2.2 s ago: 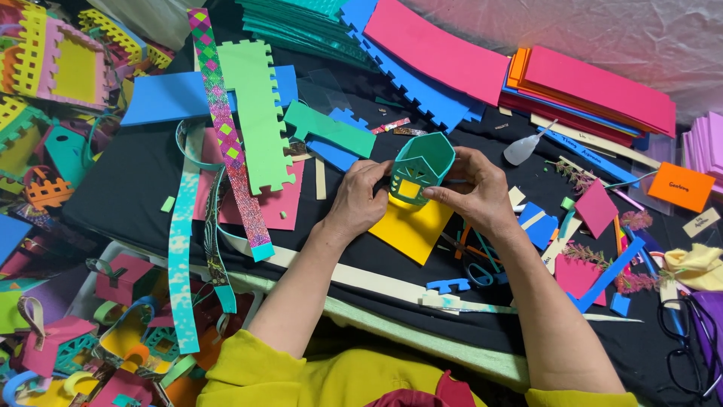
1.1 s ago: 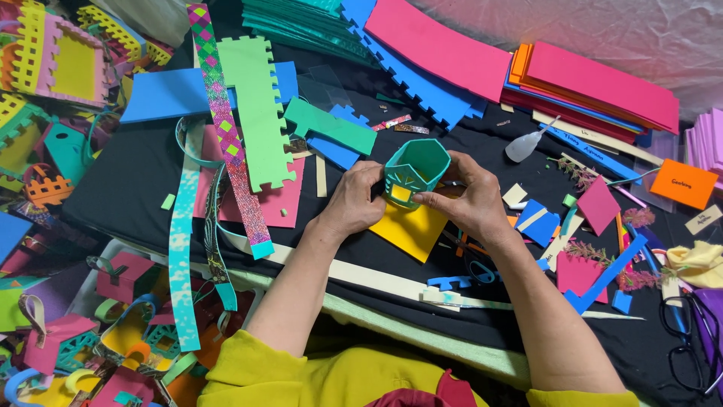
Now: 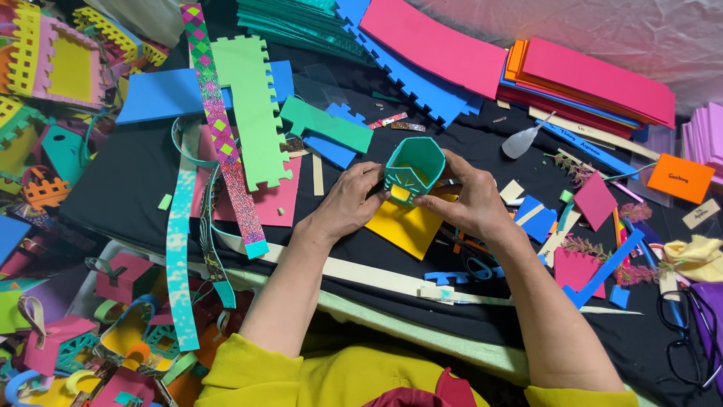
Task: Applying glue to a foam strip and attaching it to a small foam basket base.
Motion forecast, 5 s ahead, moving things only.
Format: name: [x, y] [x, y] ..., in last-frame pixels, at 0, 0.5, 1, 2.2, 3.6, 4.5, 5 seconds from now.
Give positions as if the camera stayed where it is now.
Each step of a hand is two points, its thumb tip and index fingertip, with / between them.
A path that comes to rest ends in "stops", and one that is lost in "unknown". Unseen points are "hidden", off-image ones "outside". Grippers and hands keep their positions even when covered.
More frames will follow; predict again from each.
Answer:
teal foam basket body: [413, 170] [424, 167] [452, 162] [437, 144] [466, 141] stops
yellow foam sheet: [408, 220] [408, 220] [408, 220] [408, 220] [424, 214] [378, 185] [356, 179]
white glue bottle: [521, 142] [521, 142] [521, 142] [521, 142] [521, 142] [484, 122] [426, 121]
left hand: [387, 191]/[396, 182] [387, 193]/[393, 183] [388, 192]/[393, 182] [389, 200]/[393, 175] [423, 249]/[413, 164] [363, 192]/[367, 152] [335, 155]/[374, 138]
right hand: [414, 203]/[433, 152] [422, 206]/[435, 148] [431, 191]/[434, 152] [416, 224]/[441, 138] [521, 156]/[546, 138] [480, 136]/[480, 103] [424, 135]/[426, 107]

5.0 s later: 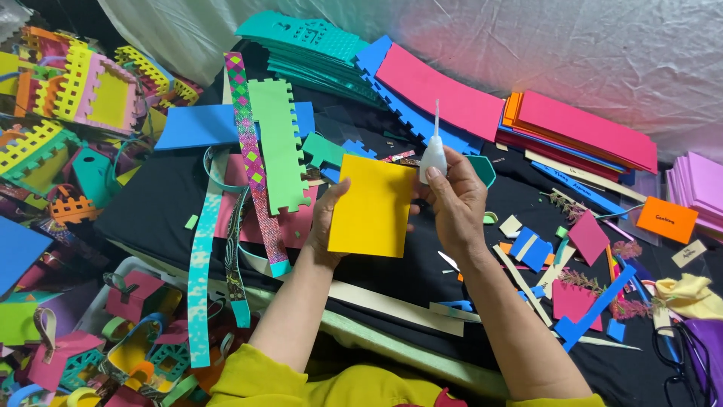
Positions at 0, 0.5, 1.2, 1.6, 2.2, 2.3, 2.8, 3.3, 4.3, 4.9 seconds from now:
teal foam basket body: [479, 172] [479, 172] [479, 172] [479, 172] [479, 172] [479, 172] [489, 167] [477, 114] [377, 122] [385, 127]
yellow foam sheet: [372, 207] [380, 214] [394, 226] [396, 229] [381, 233] stops
white glue bottle: [434, 159] [440, 179] [454, 181] [452, 181] [624, 143] [639, 145] [637, 146] [599, 149] [479, 159] [482, 158]
left hand: [355, 185]/[388, 172] [344, 167]/[404, 184] [375, 178]/[421, 200] [381, 181]/[425, 204] [391, 184]/[379, 160] [417, 196]/[416, 161] [455, 214]/[455, 146] [398, 176]/[403, 132] [350, 133]/[364, 136] [363, 141]/[374, 147]
right hand: [432, 171]/[433, 148] [435, 189]/[445, 165] [445, 184]/[458, 155] [442, 184]/[456, 156] [622, 147]/[639, 128] [639, 145]/[657, 128] [640, 146]/[656, 128] [603, 151]/[617, 129] [472, 161]/[483, 139] [476, 161]/[488, 140]

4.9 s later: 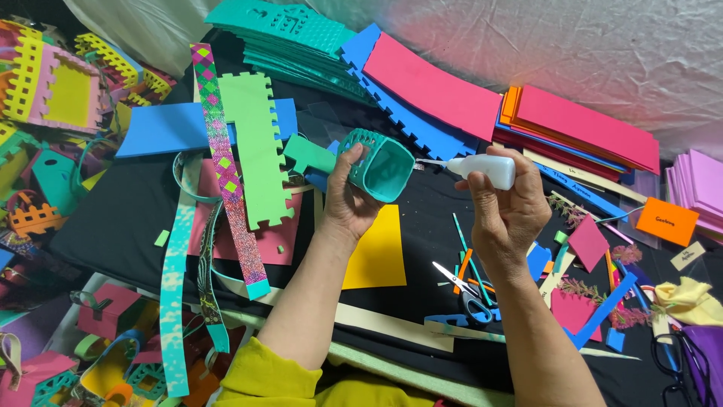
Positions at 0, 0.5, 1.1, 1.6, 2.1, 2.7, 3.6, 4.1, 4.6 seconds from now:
white glue bottle: [483, 171] [481, 173] [480, 177] [478, 178] [478, 180] [474, 182] [484, 162] [487, 163] [469, 176]
left hand: [352, 149]/[363, 152] [353, 148]/[366, 154] [355, 150]/[367, 155] [355, 151]/[367, 156] [355, 151]/[368, 155] [355, 151]/[369, 155] [337, 146]/[365, 148] stops
right hand: [478, 176]/[491, 152] [476, 178]/[490, 154] [475, 179]/[490, 158] [474, 180]/[486, 158] [471, 182]/[485, 162] [469, 185]/[482, 165] [493, 157]/[488, 148] [492, 161]/[490, 147] [468, 176]/[475, 156]

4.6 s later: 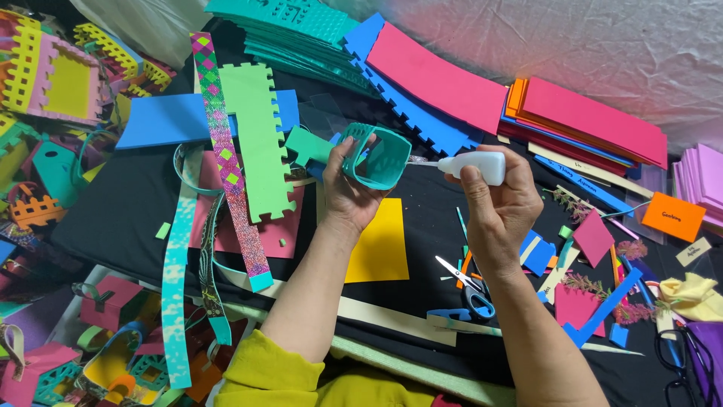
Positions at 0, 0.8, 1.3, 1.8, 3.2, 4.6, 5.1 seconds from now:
white glue bottle: [474, 167] [465, 177] [466, 177] [494, 160] [453, 184] [448, 192] [440, 198]
right hand: [474, 167]/[482, 147] [458, 179]/[473, 159] [460, 181]/[474, 161] [494, 162]/[499, 142] [446, 190]/[458, 168] [442, 197]/[451, 178] [435, 200]/[441, 183]

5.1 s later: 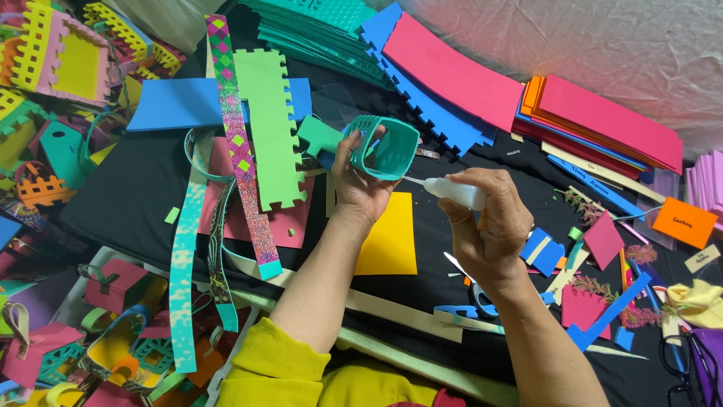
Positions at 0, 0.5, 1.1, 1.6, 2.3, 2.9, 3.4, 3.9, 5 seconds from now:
teal foam basket body: [383, 147] [384, 148] [389, 149] [387, 142] [391, 137] [401, 143] stops
white glue bottle: [455, 193] [458, 194] [448, 199] [469, 186] [476, 162] [480, 170] [471, 182] [466, 188] [479, 190]
left hand: [348, 133]/[365, 135] [350, 134]/[368, 135] [353, 136]/[369, 137] [353, 131]/[374, 137] [356, 130]/[378, 141] [368, 134]/[386, 144] stops
right hand: [450, 195]/[458, 178] [451, 200]/[463, 180] [443, 202]/[454, 185] [463, 189]/[473, 170] [483, 157]/[481, 145] [483, 170]/[490, 148] [465, 187]/[481, 164] [459, 191]/[475, 170] [472, 194]/[487, 174]

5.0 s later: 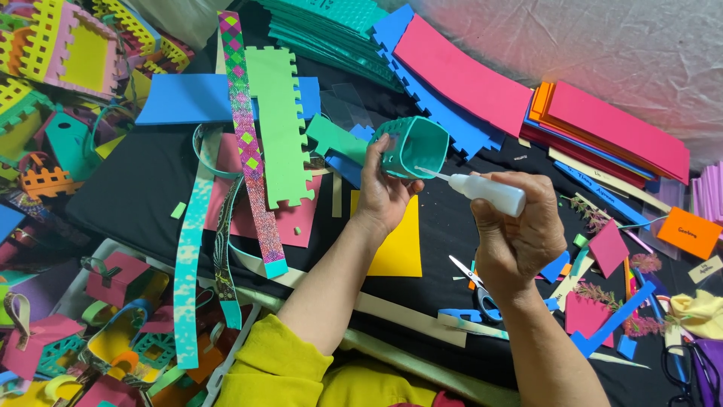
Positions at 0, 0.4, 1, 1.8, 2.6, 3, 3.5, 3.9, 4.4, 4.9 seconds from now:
teal foam basket body: [412, 148] [416, 150] [420, 152] [423, 155] [428, 159] [432, 162] [432, 163] stops
white glue bottle: [489, 193] [481, 194] [482, 196] [486, 197] [497, 196] [496, 194] [496, 196] [515, 191] stops
left hand: [380, 136]/[396, 145] [382, 137]/[399, 145] [386, 138]/[404, 145] [388, 136]/[408, 144] [396, 139]/[415, 145] [401, 141]/[420, 145] stops
right hand: [482, 197]/[498, 178] [472, 197]/[488, 178] [472, 199]/[488, 181] [478, 199]/[495, 183] [488, 196]/[507, 181] [487, 196]/[506, 181] [487, 194]/[507, 179] [503, 190]/[526, 177] stops

